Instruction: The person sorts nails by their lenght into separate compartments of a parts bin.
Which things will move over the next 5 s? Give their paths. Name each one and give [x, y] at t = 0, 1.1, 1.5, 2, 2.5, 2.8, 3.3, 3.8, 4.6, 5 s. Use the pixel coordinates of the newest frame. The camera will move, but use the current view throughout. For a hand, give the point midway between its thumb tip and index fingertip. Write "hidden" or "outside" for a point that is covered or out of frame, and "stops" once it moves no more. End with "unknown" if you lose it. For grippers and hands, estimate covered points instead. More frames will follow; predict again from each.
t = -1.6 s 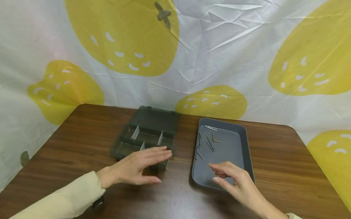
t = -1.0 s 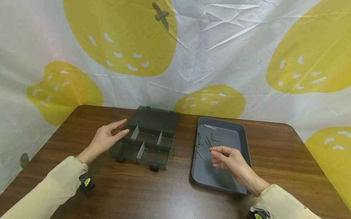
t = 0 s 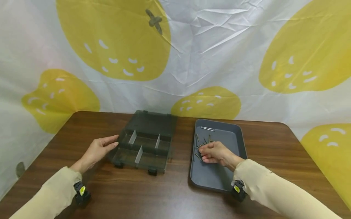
long silver nail: [194, 155] [194, 155] [193, 154] [194, 154] [195, 146] [183, 137] [156, 133] [153, 138] [154, 140] [153, 145]
right hand: [200, 148] [196, 150] [195, 149] [196, 149] [198, 142] [186, 134] [160, 131] [157, 136] [157, 137] [159, 134]

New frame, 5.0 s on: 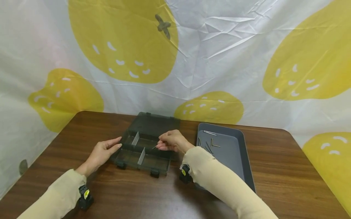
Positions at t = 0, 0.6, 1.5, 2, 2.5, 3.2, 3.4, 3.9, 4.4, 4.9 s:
long silver nail: hidden hidden [209, 147] [209, 147] [209, 147] [210, 148] [210, 147] [212, 144] [203, 135] [173, 134]
right hand: [162, 136] [193, 131] [212, 145] [211, 146] [211, 147] [212, 148] [213, 148] [212, 145] [203, 138] [175, 136]

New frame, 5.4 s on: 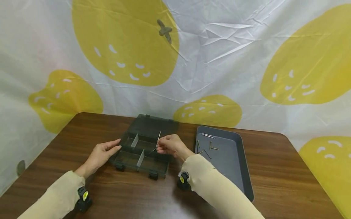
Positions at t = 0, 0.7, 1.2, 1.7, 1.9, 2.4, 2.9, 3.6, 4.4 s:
long silver nail: [159, 139] [158, 141] [146, 148] stops
right hand: [161, 141] [159, 143] [160, 143] [165, 141] [176, 138] [203, 141] [210, 147] [209, 150] [208, 151]

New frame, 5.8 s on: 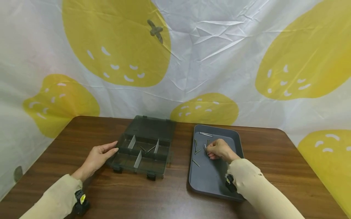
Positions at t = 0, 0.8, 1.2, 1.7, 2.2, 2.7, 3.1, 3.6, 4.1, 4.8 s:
long silver nail: [206, 149] [191, 137] [172, 137] [155, 140] [153, 144] [152, 148] [148, 150] stops
right hand: [207, 149] [193, 137] [174, 136] [159, 140] [157, 141] [157, 142] [157, 141] [174, 133] [196, 138] [197, 144]

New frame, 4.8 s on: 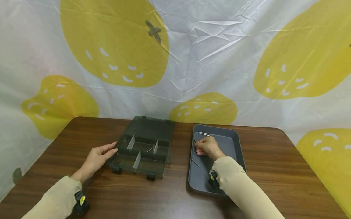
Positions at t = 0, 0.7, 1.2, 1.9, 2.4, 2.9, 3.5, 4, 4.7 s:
long silver nail: [194, 146] [194, 147] [194, 147] [194, 145] [194, 135] [171, 133] [153, 140] [153, 142] [152, 148]
right hand: [196, 144] [195, 145] [195, 143] [196, 143] [195, 136] [173, 134] [156, 140] stops

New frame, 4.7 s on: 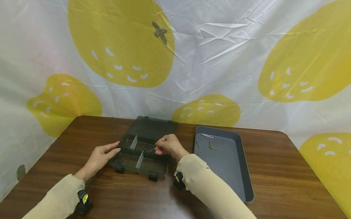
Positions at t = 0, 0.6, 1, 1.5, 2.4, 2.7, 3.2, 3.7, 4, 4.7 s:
long silver nail: [208, 136] [208, 136] [208, 136] [208, 136] [207, 135] [207, 135] [208, 136] [207, 136] [207, 136] [200, 128]
right hand: [159, 143] [181, 130] [207, 129] [214, 135] [213, 136] [213, 136] [213, 138] [212, 138] [212, 138] [204, 130]

